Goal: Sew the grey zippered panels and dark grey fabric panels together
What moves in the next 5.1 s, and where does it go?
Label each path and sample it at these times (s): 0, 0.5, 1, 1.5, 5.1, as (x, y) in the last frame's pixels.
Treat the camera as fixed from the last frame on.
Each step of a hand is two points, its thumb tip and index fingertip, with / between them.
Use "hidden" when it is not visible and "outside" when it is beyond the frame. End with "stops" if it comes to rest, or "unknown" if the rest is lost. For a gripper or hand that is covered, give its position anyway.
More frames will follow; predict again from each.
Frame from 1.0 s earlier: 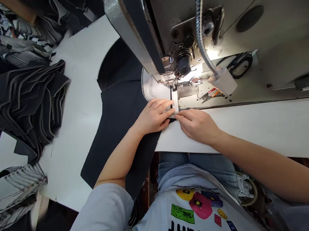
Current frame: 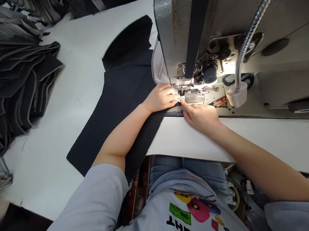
large dark grey fabric panel: (126, 99) (124, 102) (123, 102) (121, 110) (130, 169)
left hand: (175, 99)/(178, 98) (176, 96)/(175, 101) (177, 89)/(175, 94) (165, 76)/(157, 64) (134, 128)/(141, 117)
right hand: (186, 110)/(183, 101) (188, 107)/(184, 99) (188, 107)/(186, 102) (189, 111)/(185, 108) (142, 207)/(139, 204)

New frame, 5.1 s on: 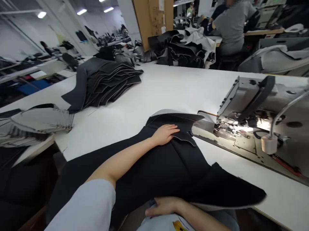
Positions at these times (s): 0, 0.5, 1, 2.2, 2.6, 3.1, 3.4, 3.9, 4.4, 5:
large dark grey fabric panel: (154, 167) (195, 182) (233, 195) (227, 174) (225, 176) (225, 173) (223, 173) (223, 172) (223, 172) (220, 170)
narrow grey fabric strip: (179, 130) (208, 148) (219, 158) (181, 142) (187, 141) (189, 137) (190, 137) (191, 135) stops
left hand: (172, 136)/(179, 131) (195, 148)/(203, 145) (216, 168)/(211, 161) (189, 136)/(206, 127) (200, 139)/(209, 136) (200, 134)/(212, 135) (201, 134)/(212, 134) (203, 132)/(214, 133) (205, 133)/(215, 132) (205, 133)/(212, 133)

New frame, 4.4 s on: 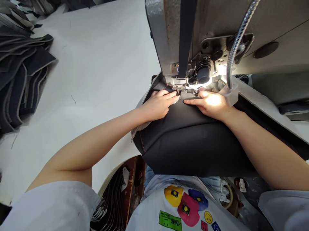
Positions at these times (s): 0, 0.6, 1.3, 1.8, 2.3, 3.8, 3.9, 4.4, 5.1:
large dark grey fabric panel: (193, 140) (190, 139) (189, 137) (187, 139) (182, 143) (161, 152) (160, 152) (156, 146) (139, 119)
narrow grey fabric strip: (154, 112) (154, 113) (155, 122) (161, 105) (154, 113) (160, 107) (160, 105) (163, 103) (170, 97)
left hand: (165, 106)/(178, 98) (165, 106)/(175, 102) (171, 102)/(176, 103) (173, 114)/(182, 109) (155, 163)/(162, 156) (166, 113)/(174, 99) (161, 108)/(174, 98) (169, 105)/(178, 98) (167, 108)/(178, 96)
right hand: (190, 104)/(186, 99) (191, 103)/(187, 101) (192, 101)/(184, 98) (189, 103)/(182, 98) (191, 100)/(187, 96) (199, 120)/(187, 121) (197, 121)/(185, 122) (191, 120)/(181, 121) (158, 144)/(152, 128)

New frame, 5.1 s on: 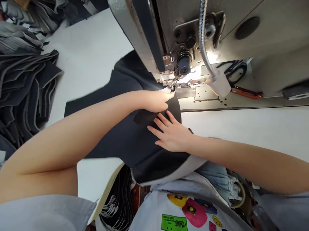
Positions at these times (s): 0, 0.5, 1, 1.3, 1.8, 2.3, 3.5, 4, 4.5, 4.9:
large dark grey fabric panel: (135, 119) (128, 100) (129, 101) (129, 99) (127, 93) (121, 90) (116, 64) (113, 66) (106, 69) (125, 71)
left hand: (162, 106)/(173, 92) (169, 107)/(173, 93) (168, 111)/(174, 99) (166, 107)/(174, 95) (166, 100)/(169, 101) (175, 125)/(175, 115) (141, 117)/(144, 125) (133, 111)/(143, 120) (155, 126)/(150, 129) (159, 103)/(163, 98)
right hand: (156, 142)/(150, 127) (145, 136)/(142, 120) (159, 160)/(152, 144) (160, 147)/(154, 132) (171, 134)/(163, 125) (176, 114)/(171, 109) (178, 94)/(175, 95) (178, 93)/(176, 97) unknown

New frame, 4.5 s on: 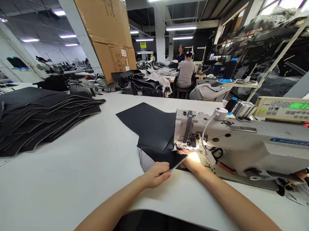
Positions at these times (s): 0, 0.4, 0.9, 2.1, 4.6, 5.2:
large dark grey fabric panel: (154, 132) (156, 132) (160, 130) (158, 129) (160, 123) (161, 121)
left hand: (172, 174)/(162, 178) (169, 157)/(172, 155) (172, 153)/(174, 154) (176, 153)/(174, 158) (175, 149)/(174, 153) (169, 142)/(168, 137)

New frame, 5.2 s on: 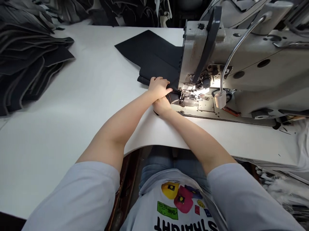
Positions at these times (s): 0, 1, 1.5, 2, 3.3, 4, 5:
large dark grey fabric panel: (157, 61) (143, 81) (137, 90) (122, 86) (137, 85) (138, 87) (149, 81)
curved grey fabric panel: hidden outside (299, 173) (252, 109) (152, 142) (153, 144) (164, 127)
right hand: (154, 103)/(147, 96) (290, 162)/(295, 164) unknown

